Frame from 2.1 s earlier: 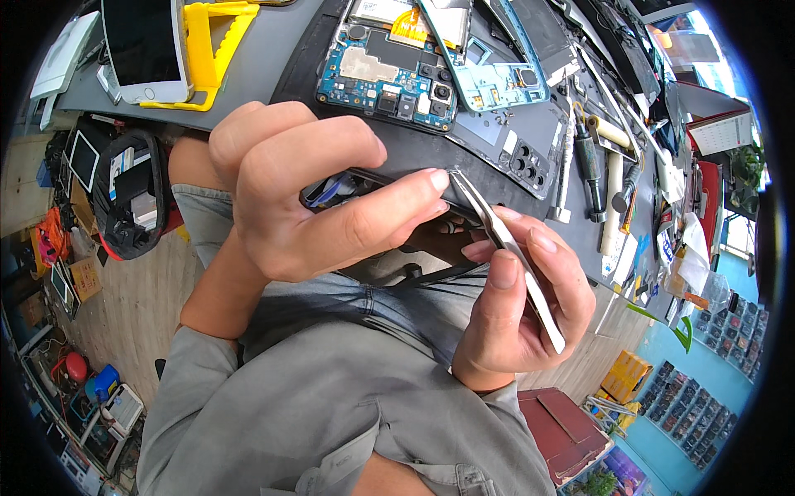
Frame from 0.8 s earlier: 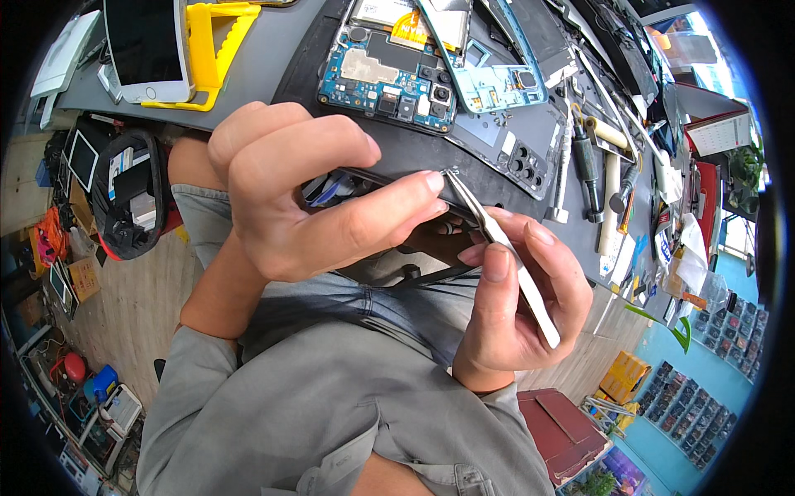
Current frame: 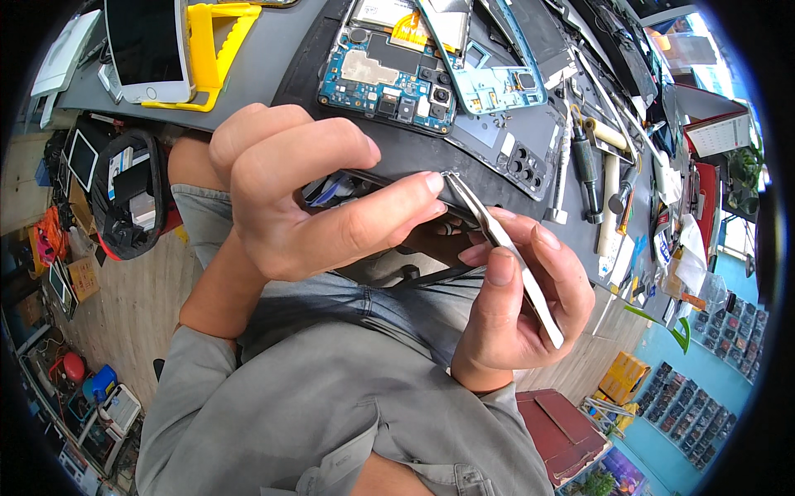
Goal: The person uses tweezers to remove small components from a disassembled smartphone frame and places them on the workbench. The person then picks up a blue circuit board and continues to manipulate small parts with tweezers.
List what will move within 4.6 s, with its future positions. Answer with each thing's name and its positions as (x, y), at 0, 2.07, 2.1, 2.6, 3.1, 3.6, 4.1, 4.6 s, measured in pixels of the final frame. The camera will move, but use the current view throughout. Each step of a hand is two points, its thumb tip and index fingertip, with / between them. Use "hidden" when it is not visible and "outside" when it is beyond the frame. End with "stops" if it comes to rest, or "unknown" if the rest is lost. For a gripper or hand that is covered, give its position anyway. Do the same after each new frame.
left hand: (412, 197)/(432, 193) (410, 212)/(393, 230) (409, 213)/(390, 231) (407, 212)/(386, 222) stops
right hand: (474, 256)/(529, 223) (503, 265)/(550, 227) (503, 265)/(549, 227) unknown

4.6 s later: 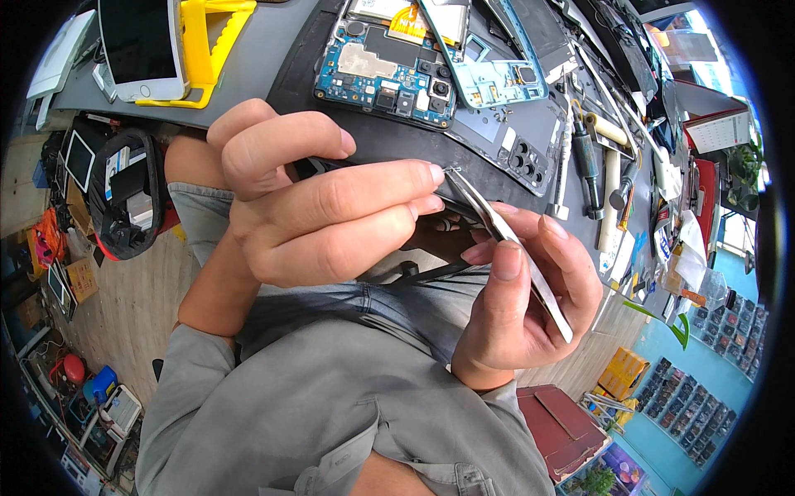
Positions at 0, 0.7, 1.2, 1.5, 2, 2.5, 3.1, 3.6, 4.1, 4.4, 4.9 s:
right hand: (479, 251)/(546, 216) (474, 253)/(538, 218) (475, 250)/(532, 219) (476, 250)/(536, 222) (495, 250)/(541, 214) (477, 250)/(537, 220) (491, 251)/(543, 215) (492, 250)/(542, 215) (493, 252)/(545, 215) (500, 252)/(547, 213) (513, 256)/(558, 215)

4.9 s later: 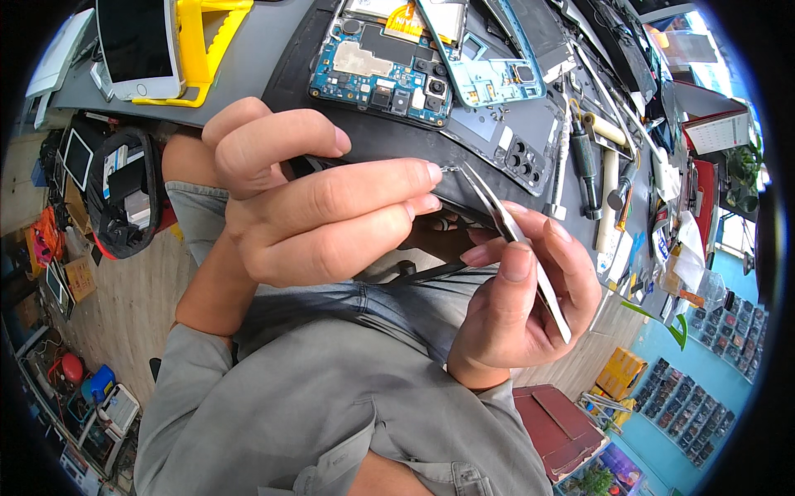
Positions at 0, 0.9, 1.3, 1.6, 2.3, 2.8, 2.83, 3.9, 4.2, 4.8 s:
metal tweezers: (522, 242) (524, 243) (520, 241) (517, 239) (519, 242) (522, 242) (522, 243) (635, 301) (625, 304) (622, 317)
left hand: (406, 210)/(389, 216) (406, 206)/(389, 216) (407, 209)/(386, 216) (406, 208)/(385, 215) (406, 208)/(388, 218) (406, 210)/(389, 215) (406, 210)/(388, 215) (381, 184)/(373, 197) (378, 184)/(368, 195) (402, 196)/(392, 204)
right hand: (509, 257)/(556, 216) (513, 258)/(558, 219) (495, 252)/(547, 216) (482, 249)/(546, 219) (486, 254)/(548, 222) (489, 255)/(557, 218) (490, 255)/(558, 217) (635, 301)/(647, 298) (625, 288)/(641, 288) (623, 314)/(649, 298)

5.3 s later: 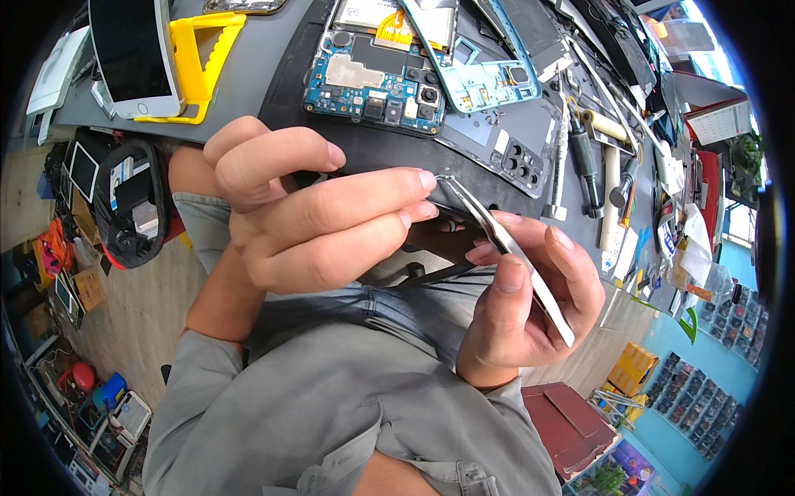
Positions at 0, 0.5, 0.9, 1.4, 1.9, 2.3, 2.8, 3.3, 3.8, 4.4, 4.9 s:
metal tweezers: (514, 249) (512, 246) (514, 246) (518, 245) (542, 261) (641, 308) (630, 306) (639, 316) (525, 252) (514, 246) (515, 246)
right hand: (477, 263)/(554, 229) (474, 261)/(549, 223) (475, 260)/(548, 221) (477, 259)/(557, 223) (531, 277)/(590, 237) (642, 311)/(661, 303) (631, 298)/(646, 295) (640, 311)/(657, 300) (495, 268)/(571, 231) (473, 261)/(553, 224) (481, 259)/(560, 226)

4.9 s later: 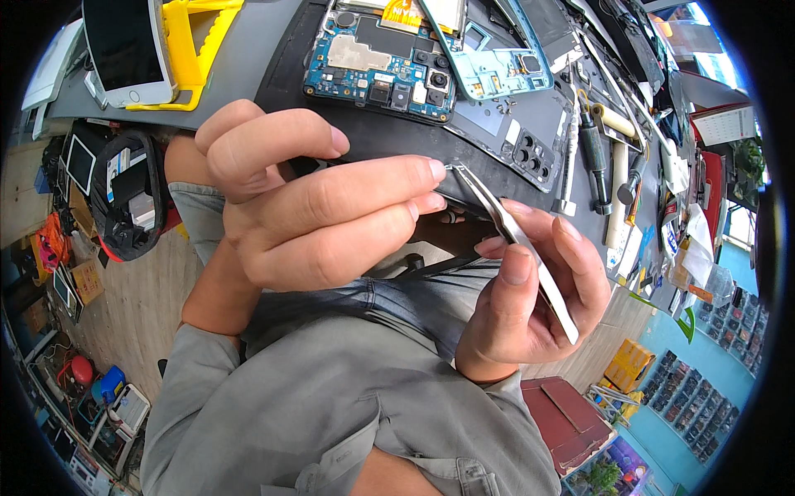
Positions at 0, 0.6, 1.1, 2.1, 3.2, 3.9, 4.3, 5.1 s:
metal tweezers: (523, 242) (632, 294) (637, 301) (554, 273) (528, 244) (524, 248) (523, 242) (521, 241)
left hand: (410, 207)/(391, 214) (406, 201)/(393, 213) (382, 183)/(363, 199) (400, 199)/(392, 214) (407, 206)/(388, 214) stops
right hand: (487, 254)/(570, 222) (635, 321)/(664, 283) (637, 295)/(651, 295) (531, 293)/(610, 263) (503, 265)/(570, 222) (484, 260)/(562, 224) (483, 254)/(559, 216) (482, 257)/(558, 218)

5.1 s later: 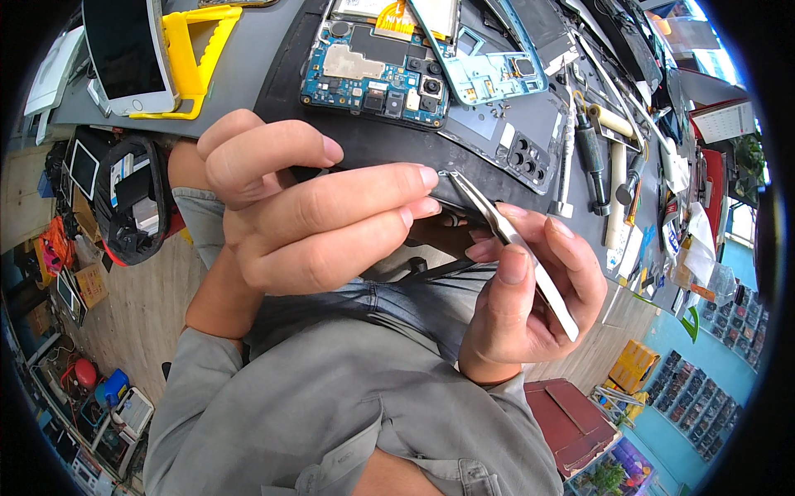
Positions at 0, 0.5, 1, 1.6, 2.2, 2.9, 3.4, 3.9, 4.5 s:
metal tweezers: (518, 243) (518, 244) (532, 245) (544, 248) (576, 202) (579, 191) (580, 191) (581, 191) (609, 266)
right hand: (480, 259)/(554, 219) (481, 258)/(555, 218) (516, 262)/(569, 212) (529, 271)/(578, 226) (476, 228)/(487, 196) (460, 217)/(466, 178) (458, 215)/(465, 180) (461, 213)/(466, 179) (528, 228)/(563, 233)

